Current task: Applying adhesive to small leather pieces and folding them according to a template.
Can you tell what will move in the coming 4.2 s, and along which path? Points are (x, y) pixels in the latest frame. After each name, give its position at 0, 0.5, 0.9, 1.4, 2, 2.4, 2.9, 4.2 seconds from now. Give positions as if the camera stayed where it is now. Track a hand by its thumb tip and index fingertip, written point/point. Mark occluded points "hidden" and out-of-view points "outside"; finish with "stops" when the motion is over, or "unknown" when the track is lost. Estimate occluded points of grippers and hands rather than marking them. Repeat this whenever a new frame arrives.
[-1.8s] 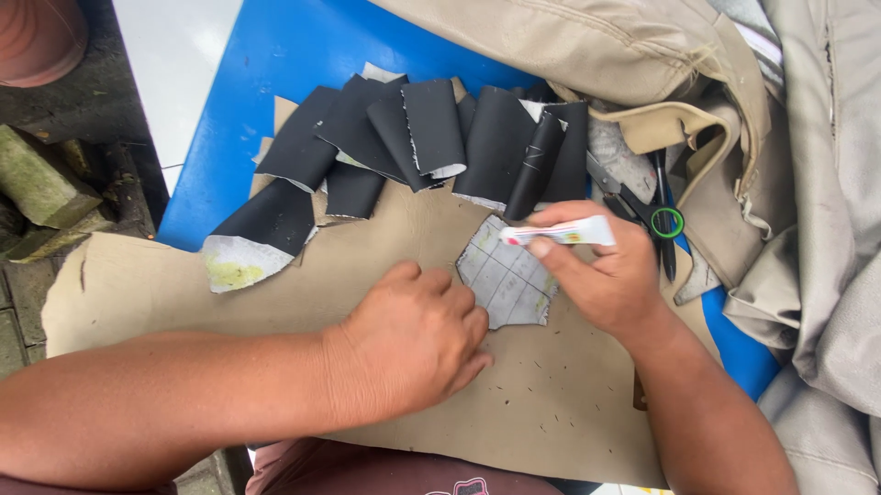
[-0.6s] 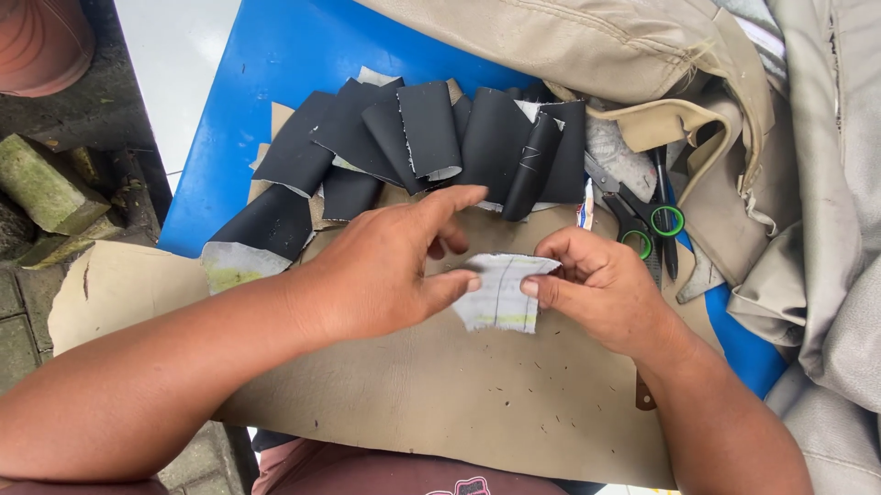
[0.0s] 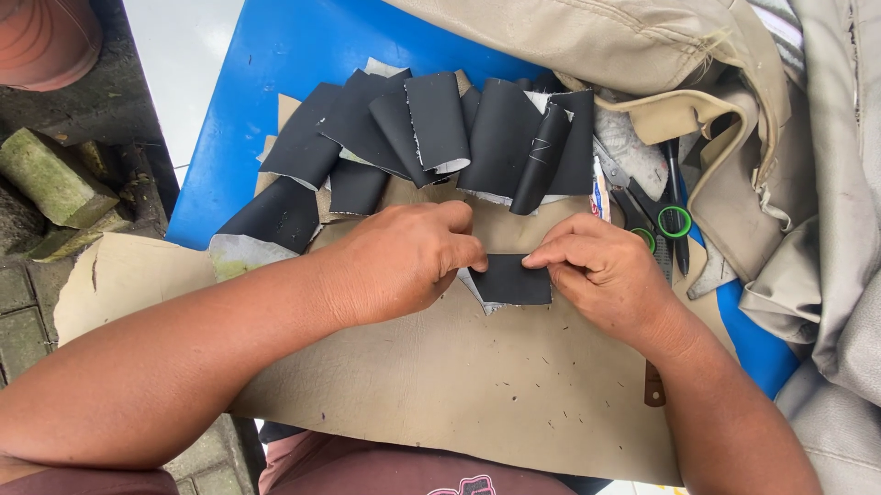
small white glue tube: (600, 193) (600, 193) (600, 193) (600, 193) (612, 205) (630, 248) (646, 256) (646, 256)
black and green scissors: (633, 199) (633, 199) (633, 199) (633, 199) (633, 199) (633, 199) (660, 244) (683, 241)
left hand: (449, 261)/(470, 269) (460, 266)/(454, 281) (491, 293)/(464, 276) (477, 294)/(483, 279) (477, 301)/(491, 278) (465, 291)/(497, 277) (465, 287)/(496, 275) (522, 307)/(522, 286)
right hand: (549, 258)/(529, 258) (545, 255)/(527, 259) (528, 283)/(524, 256) (545, 285)/(532, 257) (583, 214)/(604, 184) (641, 253)/(648, 248) (649, 249)/(696, 225) (536, 291)/(536, 283)

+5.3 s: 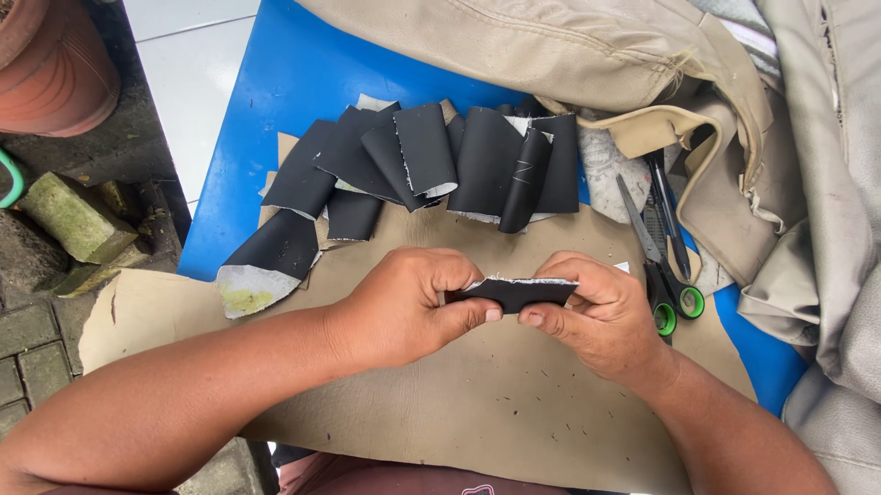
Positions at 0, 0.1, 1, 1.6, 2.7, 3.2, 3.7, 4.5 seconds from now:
angular black leather piece with grid backing: (512, 293) (513, 294) (531, 283) (510, 308) (497, 319) (603, 172) (565, 174) (573, 173)
rectangular black leather piece with grid backing: (425, 148) (425, 148) (425, 148) (425, 148) (425, 148) (425, 148) (425, 148) (525, 258)
left hand: (493, 305)/(479, 303) (494, 308)/(478, 305) (498, 310)/(476, 306) (491, 311)/(494, 296) (480, 319)/(479, 312) (488, 310)/(492, 279) (485, 310)/(490, 287) (499, 367)/(512, 257)
right hand: (521, 307)/(527, 298) (518, 309)/(523, 298) (554, 287)/(556, 279) (519, 308)/(521, 298) (507, 319)/(507, 305) (619, 199)/(642, 197) (581, 212)/(573, 186) (500, 331)/(541, 264)

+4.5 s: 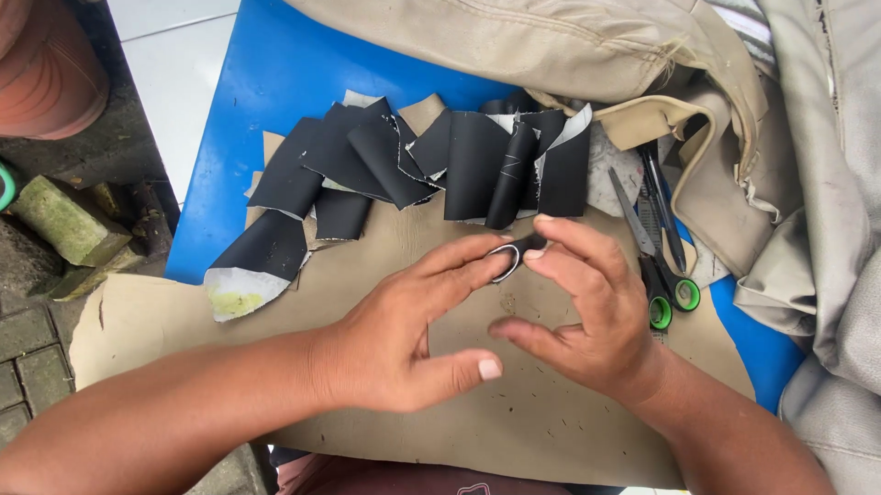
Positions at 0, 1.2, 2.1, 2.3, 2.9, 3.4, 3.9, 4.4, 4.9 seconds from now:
small white glue tube: hidden hidden hidden (619, 299) (546, 268) (513, 284) (538, 274) (550, 265) (553, 306)
rectangular black leather piece with grid backing: (516, 254) (500, 322) (489, 304) (482, 301) (503, 312) (498, 326) (502, 317) stops
left hand: (492, 366)/(503, 255) (479, 304)/(470, 286) (448, 290)/(475, 222) (440, 290)/(473, 226) (467, 321)/(488, 247) (456, 321)/(447, 320) (453, 319)/(445, 317) (455, 320)/(445, 313) (450, 319)/(440, 301)
right hand: (494, 329)/(534, 260) (517, 277)/(515, 240) (531, 285)/(530, 236) (609, 252)/(611, 250) (548, 284)/(574, 252) (496, 283)/(495, 274) (522, 264)/(516, 258) (532, 262)/(532, 255) (528, 311)/(527, 308)

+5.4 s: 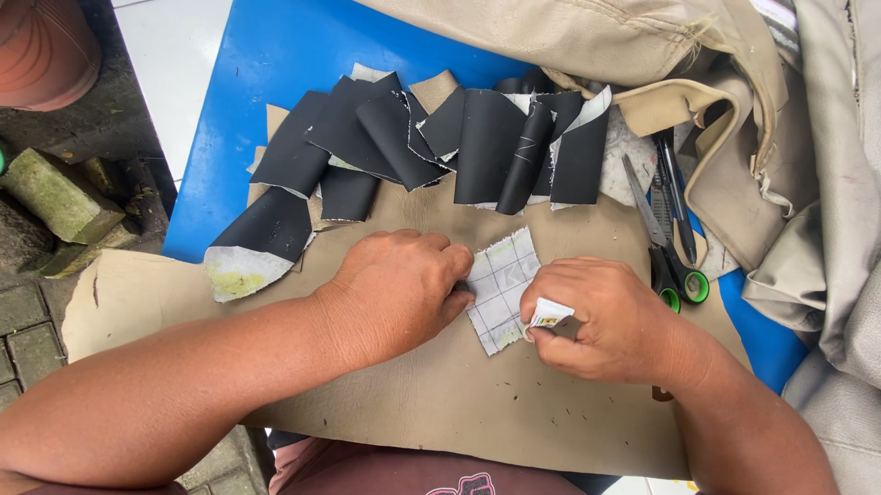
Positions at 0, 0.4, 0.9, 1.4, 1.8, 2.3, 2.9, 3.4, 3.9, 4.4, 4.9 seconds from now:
small white glue tube: (548, 316) (595, 241) stops
rectangular black leather piece with grid backing: (502, 290) (507, 291) (496, 294) (482, 298) (486, 296) (483, 298) (491, 297) stops
left hand: (466, 297)/(441, 282) (467, 290)/(460, 255) (467, 257)/(479, 260) (452, 294)/(451, 302) (473, 319)/(448, 301) (449, 298)/(440, 285) (445, 323)/(439, 326) (467, 321)/(456, 302) (462, 313)/(451, 296) (448, 311)/(452, 283) (457, 316)/(454, 290)
right hand: (535, 328)/(529, 322) (578, 245)/(607, 165) (535, 257)/(521, 268) (510, 301)/(499, 302) (496, 317)/(500, 306) (514, 315)/(528, 307) (512, 324)/(522, 331) (515, 315)/(519, 319) (511, 318)/(535, 313) (509, 323)/(511, 306) (504, 333)/(504, 301)

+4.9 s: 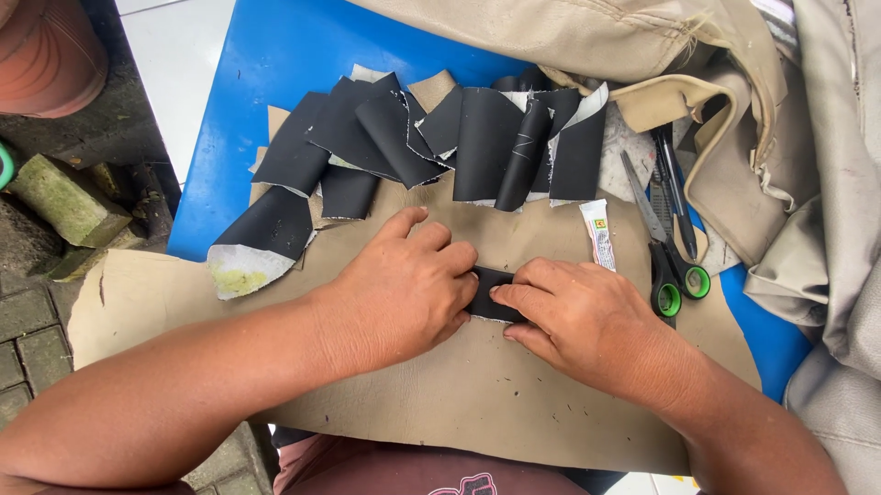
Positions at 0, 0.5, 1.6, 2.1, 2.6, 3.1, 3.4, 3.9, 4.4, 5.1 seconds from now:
rectangular black leather piece with grid backing: (493, 294) (500, 284) (662, 182) (643, 186) (652, 191) stops
long notched black leather piece with grid backing: (485, 144) (485, 144) (485, 144) (497, 134) (589, 229) (532, 239) (502, 247) (556, 247) (539, 248) (501, 320)
left hand: (460, 313)/(457, 287) (482, 302)/(472, 292) (478, 249)/(476, 242) (469, 261)/(477, 190) (527, 354)/(540, 252) (522, 308)/(495, 278) (520, 312)/(494, 276) (504, 318)/(481, 326) (485, 261)/(501, 208) (465, 297)/(497, 207)
right hand: (508, 329)/(507, 297) (498, 312)/(507, 299) (685, 215)/(718, 166) (641, 212)/(649, 192) (551, 332)/(583, 232) (568, 286)/(571, 285) (521, 296)/(534, 303) (591, 240)/(583, 218) (581, 251)/(608, 248) (585, 264)/(617, 241)

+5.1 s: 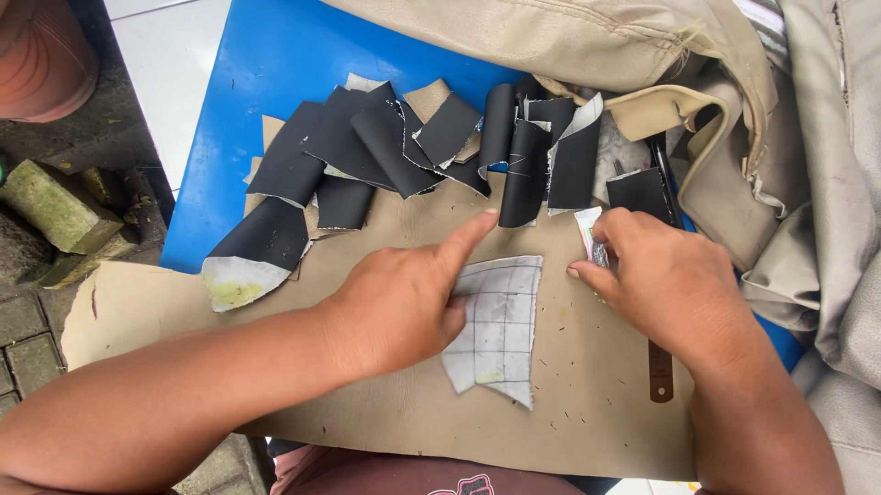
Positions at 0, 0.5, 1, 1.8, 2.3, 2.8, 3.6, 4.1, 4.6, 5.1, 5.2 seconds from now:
small white glue tube: (593, 237) (539, 274) (529, 273) (547, 264) (548, 266) (512, 277) (558, 261) (596, 229) stops
long notched black leather piece with grid backing: (496, 327) (511, 334) stops
left hand: (460, 305)/(490, 214) (469, 321)/(442, 312) (476, 336)/(444, 323) (481, 347)/(468, 304) (480, 345)/(462, 313) (479, 355)/(467, 314) (474, 359)/(456, 326) (462, 347)/(455, 359) (454, 351)/(444, 374) (478, 360)/(460, 377) (478, 349)/(468, 367)
right hand: (579, 270)/(609, 247) (527, 282)/(535, 254) (511, 274)/(511, 262) (542, 265)/(537, 254) (532, 267)/(529, 255) (498, 278)/(494, 262) (545, 268)/(541, 254) (592, 259)/(606, 189) (576, 334)/(569, 321) (563, 328)/(549, 296) (562, 326)/(549, 292)

